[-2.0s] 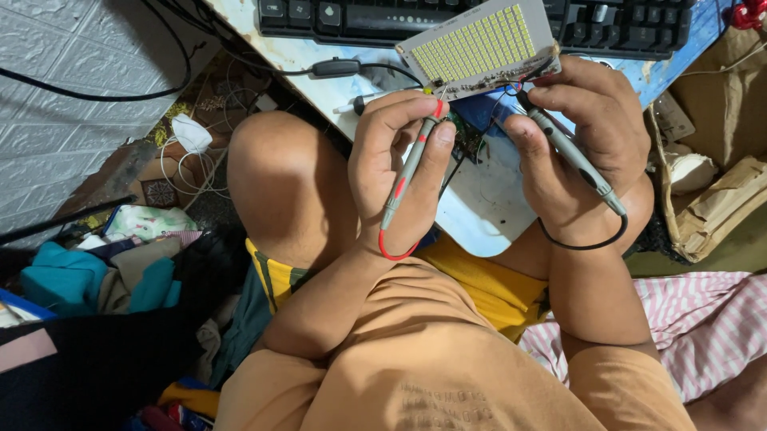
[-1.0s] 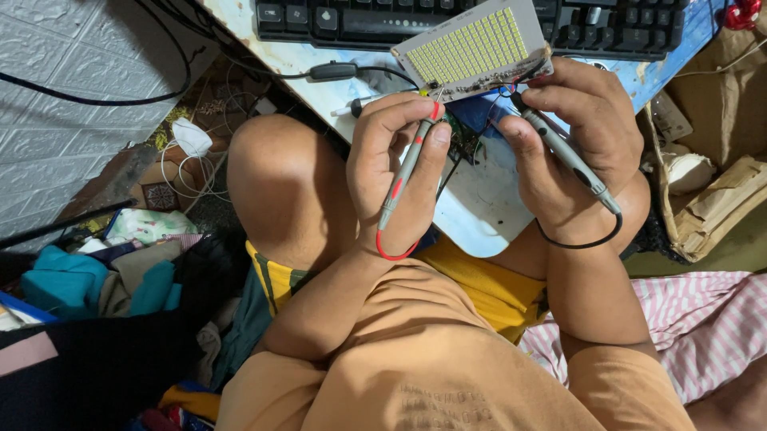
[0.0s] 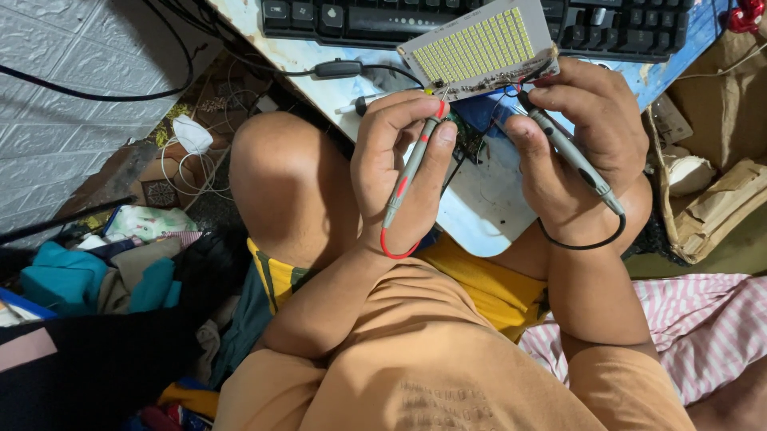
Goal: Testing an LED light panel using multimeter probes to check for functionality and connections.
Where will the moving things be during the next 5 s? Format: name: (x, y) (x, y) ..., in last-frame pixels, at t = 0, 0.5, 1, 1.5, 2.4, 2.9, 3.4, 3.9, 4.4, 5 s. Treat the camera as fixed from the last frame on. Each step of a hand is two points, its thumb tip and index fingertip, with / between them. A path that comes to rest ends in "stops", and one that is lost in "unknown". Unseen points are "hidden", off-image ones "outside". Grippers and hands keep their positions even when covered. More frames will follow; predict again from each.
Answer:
red and grey multimeter probe: (411, 168) (404, 175) (393, 163) stops
left hand: (445, 131)/(433, 109) (438, 133)/(430, 116) (432, 119)/(420, 106) stops

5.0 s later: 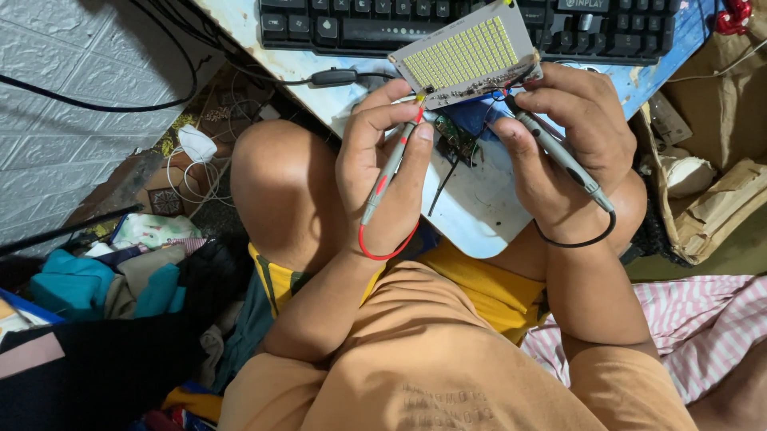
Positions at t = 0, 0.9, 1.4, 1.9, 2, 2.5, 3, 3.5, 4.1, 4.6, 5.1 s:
LED light panel: (465, 56) (466, 55) (466, 55) (465, 56) (465, 56) (469, 49) (491, 48) (494, 49) (493, 48) (489, 49) (481, 50)
black and grey multimeter probe: (560, 153) (560, 154) (561, 155) (562, 155) (563, 155) (572, 163) (549, 176) (547, 176) (576, 178) (587, 174) (588, 166)
right hand: (507, 122)/(522, 100) (507, 125)/(524, 99) (507, 125)/(523, 99) (510, 122)/(524, 100) (511, 123)/(524, 102) (525, 131)/(537, 111) (514, 129)/(531, 115) (512, 127)/(529, 116) (532, 136)/(553, 123) (545, 140)/(563, 121) (537, 148)/(565, 111)

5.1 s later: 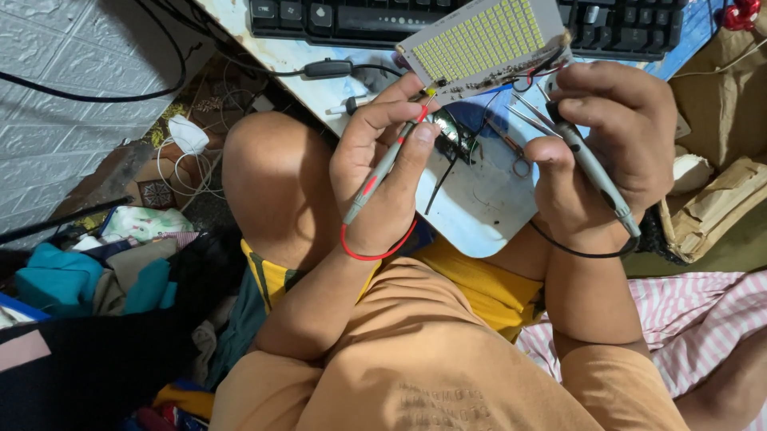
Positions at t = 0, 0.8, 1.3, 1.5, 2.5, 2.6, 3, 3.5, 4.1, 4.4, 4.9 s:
LED light panel: (483, 43) (464, 49) stops
red and grey multimeter probe: (382, 168) (398, 181) (439, 214) (479, 197) (502, 172) (502, 173) (533, 173) (741, 154) (627, 176) (616, 199) (598, 159)
black and grey multimeter probe: (593, 169) (599, 172) (611, 222) (583, 218) (454, 180) (453, 176) (469, 200) (439, 177) (453, 150) (458, 140) (461, 131)
left hand: (427, 132)/(419, 114) (443, 142)/(436, 126) (465, 169)/(482, 163) (471, 194)/(511, 167) (478, 203)/(495, 212) (474, 203)/(492, 208) (483, 217)/(504, 217) (437, 197)/(462, 208) (458, 167)/(454, 125) (458, 154)/(458, 125) (464, 149)/(464, 112)
right hand: (541, 149)/(570, 110) (546, 151)/(569, 113) (569, 188)/(576, 173) (572, 203)/(599, 167) (492, 195)/(509, 187) (492, 195)/(504, 187) (522, 181)/(620, 240) (756, 108)/(761, 126) (610, 183)/(659, 140) (570, 188)/(583, 144) (582, 138)/(602, 121)

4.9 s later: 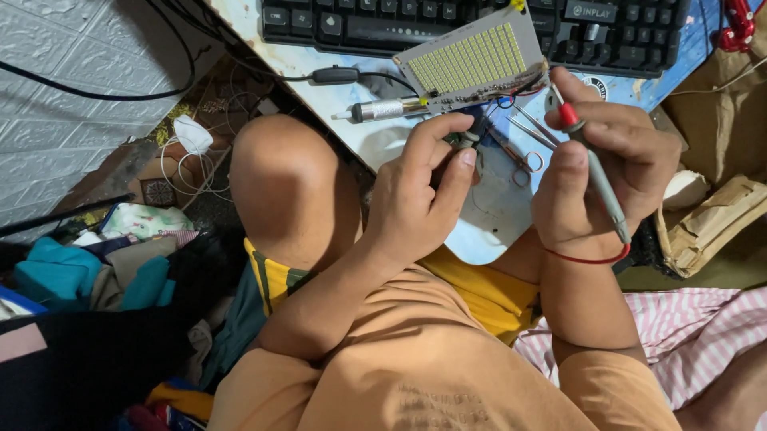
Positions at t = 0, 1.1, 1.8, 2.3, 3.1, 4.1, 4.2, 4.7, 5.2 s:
red and grey multimeter probe: (596, 171) (599, 177) (597, 177) (596, 175) (595, 177) (592, 181) (590, 180) (583, 181) (581, 180)
right hand: (580, 151)/(600, 135) (571, 140)/(592, 136) (567, 138)/(591, 136) (566, 139)/(585, 135) (563, 138)/(585, 136) (562, 143)/(583, 137) (561, 142)/(582, 136) (553, 142)/(572, 137) (551, 135)/(562, 136)

